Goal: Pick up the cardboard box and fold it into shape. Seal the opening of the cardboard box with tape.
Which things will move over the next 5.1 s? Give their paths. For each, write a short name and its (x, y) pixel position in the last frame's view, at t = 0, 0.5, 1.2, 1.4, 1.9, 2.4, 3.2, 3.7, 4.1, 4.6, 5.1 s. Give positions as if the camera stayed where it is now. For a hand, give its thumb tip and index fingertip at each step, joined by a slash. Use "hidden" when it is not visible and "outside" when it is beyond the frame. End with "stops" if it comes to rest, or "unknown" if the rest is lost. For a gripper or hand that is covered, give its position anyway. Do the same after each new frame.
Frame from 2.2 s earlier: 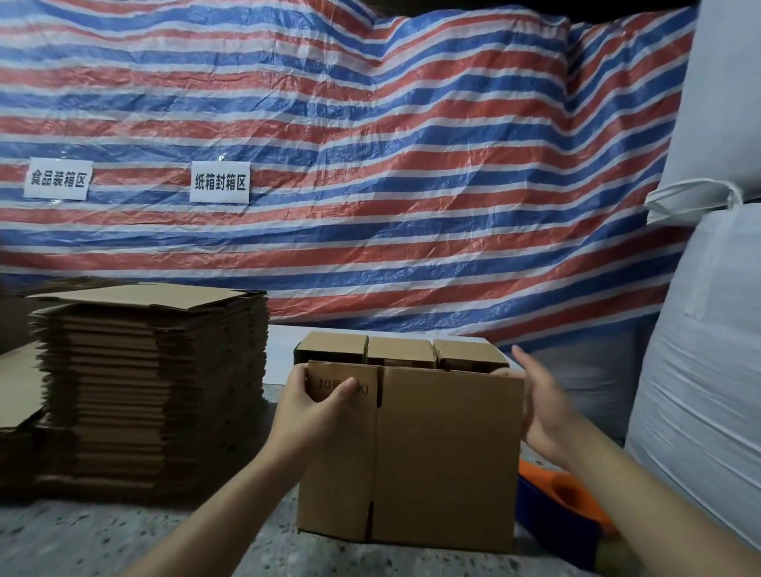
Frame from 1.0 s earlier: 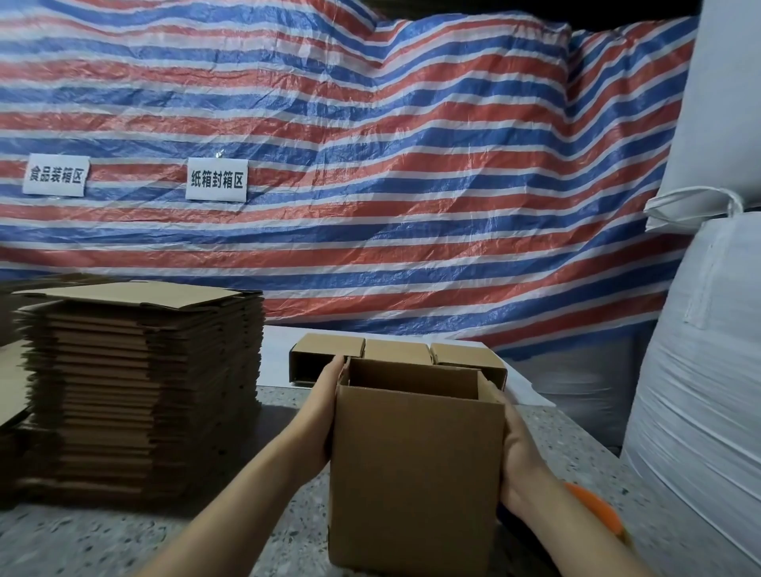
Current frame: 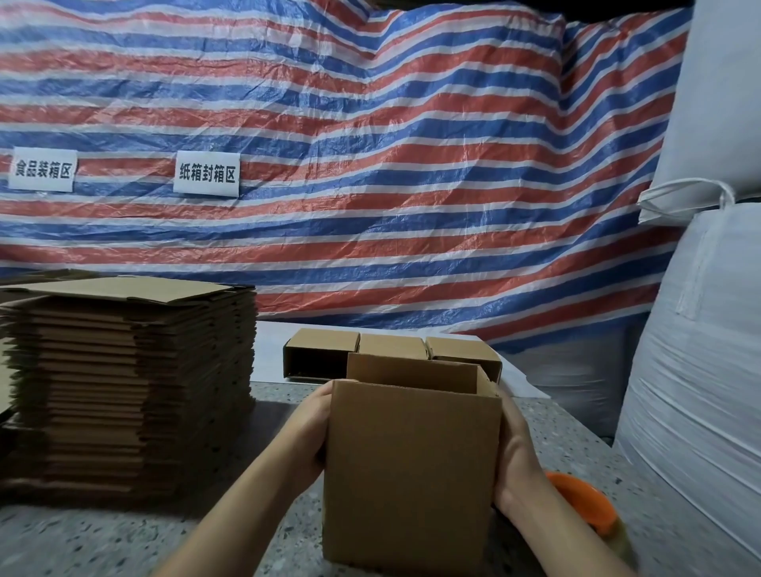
brown cardboard box: (411, 466) (410, 467) (411, 474) (417, 474) (415, 482) (416, 487) (418, 487) (419, 475) (417, 469) stops
orange and blue tape dispenser: (583, 509) (583, 509) (583, 509) (583, 509) (583, 509) (583, 509) (540, 482) (471, 348) (453, 353) (453, 354) (492, 366)
left hand: (365, 390)/(372, 398) (335, 363)/(378, 388) (361, 390)/(350, 361) (366, 393)/(352, 348) (364, 396)/(364, 394) (459, 435)/(444, 389) (454, 416)/(444, 386) (408, 370)/(425, 380) (349, 297)/(384, 332) (374, 344)/(390, 355) (348, 350)/(361, 362)
right hand: (498, 377)/(449, 389) (463, 402)/(450, 415) (462, 395)/(446, 388) (467, 401)/(465, 365) (470, 400)/(462, 410) (467, 397)/(457, 407) (508, 476)/(528, 489) (450, 291)/(455, 327) (432, 306)/(440, 334) (427, 306)/(436, 331) (454, 324)/(471, 354)

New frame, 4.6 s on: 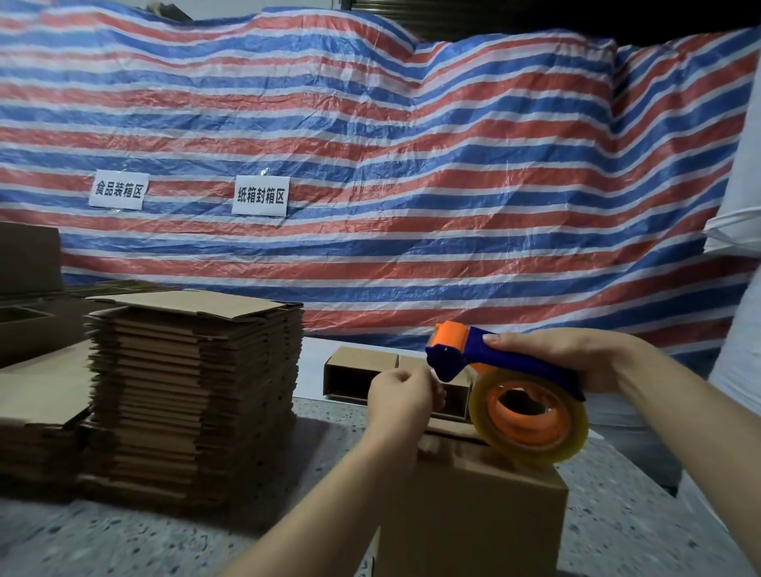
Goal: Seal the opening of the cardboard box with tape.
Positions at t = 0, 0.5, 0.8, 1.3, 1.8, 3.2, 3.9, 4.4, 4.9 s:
brown cardboard box: (471, 508) (471, 508) (471, 508) (471, 508) (465, 516) (475, 530) (474, 530) (466, 513) (465, 522)
orange and blue tape dispenser: (516, 395) (556, 410) (542, 412) (519, 409) (517, 412) (612, 453) (671, 475) (719, 478) (597, 538)
left hand: (425, 373)/(440, 386) (398, 378)/(411, 391) (382, 390)/(383, 416) (366, 428)/(374, 434) (389, 417)/(381, 448) (513, 464)/(472, 409) (546, 486)/(473, 459) (570, 501)/(536, 442) (573, 503)/(550, 449)
right hand: (483, 340)/(487, 364) (510, 360)/(524, 391) (483, 370)/(513, 390) (453, 379)/(486, 392) (454, 381)/(485, 391) (541, 415)/(578, 427) (591, 434)/(632, 453) (621, 442)/(668, 459) (557, 533)/(591, 537)

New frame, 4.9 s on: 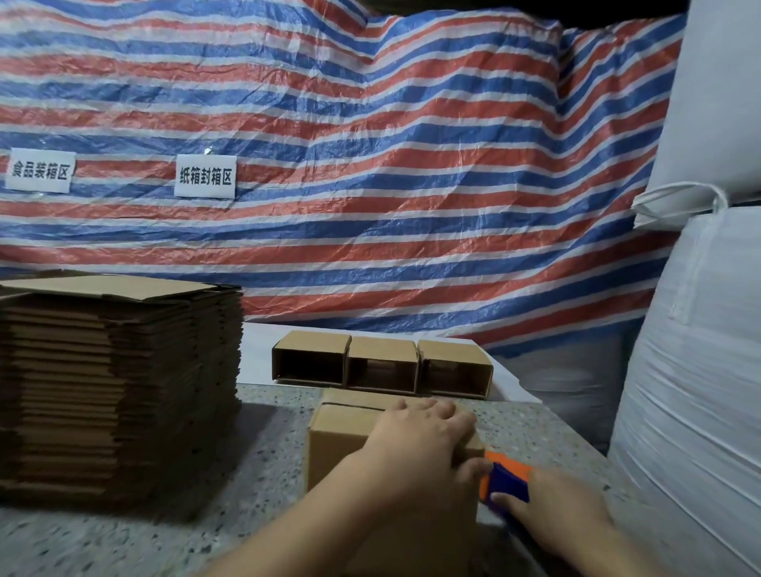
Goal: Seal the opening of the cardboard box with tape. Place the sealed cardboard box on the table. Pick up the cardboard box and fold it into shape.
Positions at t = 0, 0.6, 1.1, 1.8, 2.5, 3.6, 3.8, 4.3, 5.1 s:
brown cardboard box: (392, 488) (395, 492) (391, 490) (362, 416) (305, 385) (267, 388) stops
brown cardboard box: (109, 287) (109, 287) (109, 287) (109, 287) (109, 287) (109, 292) (114, 299) (128, 278) (360, 323)
left hand: (489, 459)/(474, 412) (487, 455)/(470, 408) (473, 431)/(459, 401) (302, 379)/(303, 366) (274, 363)/(273, 370) (204, 302)/(167, 285) (190, 320)/(166, 306) (164, 253)/(172, 260) (257, 226)/(249, 225)
right hand: (485, 490)/(517, 491) (468, 422)/(458, 445) (424, 476)/(439, 456) (424, 371)/(429, 393) (343, 363)/(341, 376) (359, 316)/(365, 334) (356, 320)/(362, 339) (341, 312)/(348, 330) (459, 216)/(430, 246)

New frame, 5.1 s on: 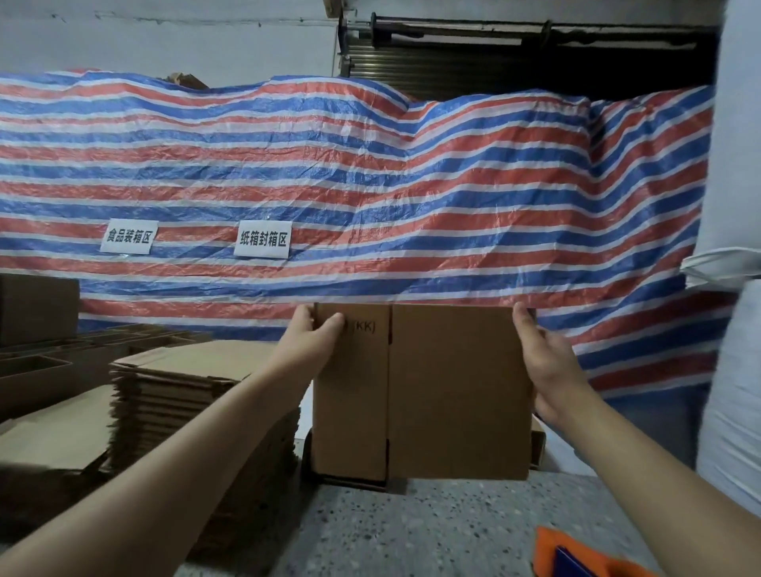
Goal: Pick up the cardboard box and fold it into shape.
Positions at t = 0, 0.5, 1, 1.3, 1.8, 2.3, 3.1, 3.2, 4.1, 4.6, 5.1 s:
brown cardboard box: (422, 391) (434, 535) (437, 545) (440, 558) (454, 568) (459, 571) (461, 573) (462, 574) (459, 574) outside outside
left hand: (343, 308)/(333, 305) (372, 439)/(353, 428) (370, 439)/(347, 431) (372, 422)/(339, 412) (389, 451)/(405, 478) (394, 451)/(424, 481) (407, 486)/(415, 485) (405, 484)/(415, 485) (402, 470)/(414, 479) (396, 482)/(391, 447) (394, 480)/(412, 473)
right hand: (518, 301)/(490, 324) (509, 462)/(495, 465) (539, 429)/(491, 443) (544, 437)/(487, 442) (556, 458)/(502, 453) (551, 475)/(497, 498) (552, 482)/(502, 498) (548, 482)/(499, 503) (527, 498)/(504, 523) (517, 502)/(496, 485) (521, 506)/(508, 503)

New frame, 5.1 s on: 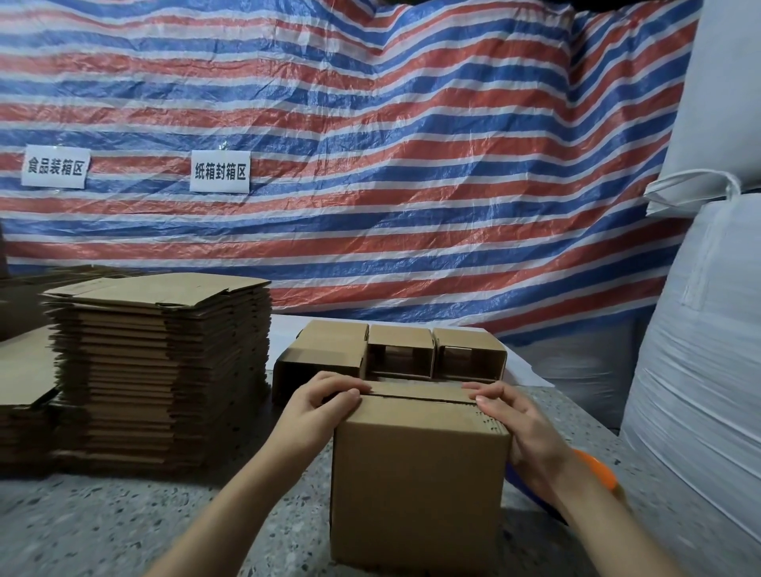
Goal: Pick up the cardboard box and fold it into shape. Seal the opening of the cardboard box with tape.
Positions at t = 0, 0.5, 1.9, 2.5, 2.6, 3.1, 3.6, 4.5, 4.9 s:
orange and blue tape dispenser: (585, 479) (585, 479) (491, 341) (469, 358) (469, 358) (465, 357) (482, 364) (464, 367) (464, 369)
left hand: (359, 388)/(375, 381) (454, 410)/(445, 378) (437, 384)/(437, 383) (364, 313)/(391, 350) (377, 318)/(395, 350) (375, 344)/(388, 353) (335, 349)/(342, 353) (333, 387)/(333, 417) (343, 390)/(345, 423)
right hand: (477, 403)/(466, 403) (472, 401)/(468, 406) (479, 286)/(477, 326) (448, 308)/(453, 335) (447, 308)/(452, 335) (438, 306)/(445, 334) (444, 320)/(463, 343) (415, 329)/(440, 346) (415, 328)/(438, 346)

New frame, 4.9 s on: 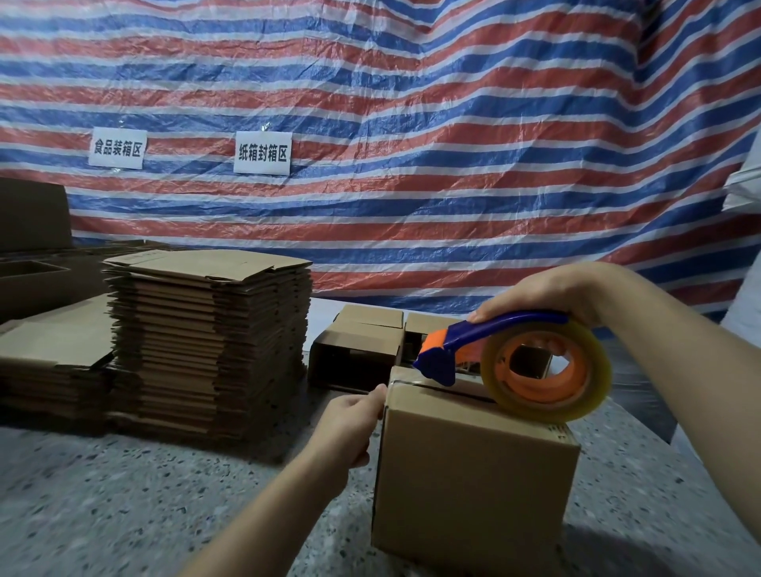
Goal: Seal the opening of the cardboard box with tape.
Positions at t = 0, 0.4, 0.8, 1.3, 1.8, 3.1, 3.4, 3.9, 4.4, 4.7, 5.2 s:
orange and blue tape dispenser: (528, 365) (529, 360) (535, 360) (627, 366) (669, 394) outside outside (683, 509) outside stops
left hand: (386, 377)/(386, 412) (363, 361)/(379, 366) (445, 401)/(419, 355) (444, 404)/(420, 371) (511, 429)/(475, 360) (576, 464)/(548, 381) (580, 465)/(557, 394) (584, 461)/(560, 392) (582, 458)/(556, 395) (581, 456)/(556, 388) (579, 458)/(548, 387)
right hand: (471, 317)/(491, 338) (467, 316)/(488, 337) (466, 319)/(489, 336) (547, 337)/(578, 365) (550, 355)/(580, 383) (665, 386)/(709, 405) (618, 464)/(660, 449) (578, 464)/(633, 505) (558, 413)/(565, 440) (555, 414)/(527, 428) (552, 406)/(520, 424)

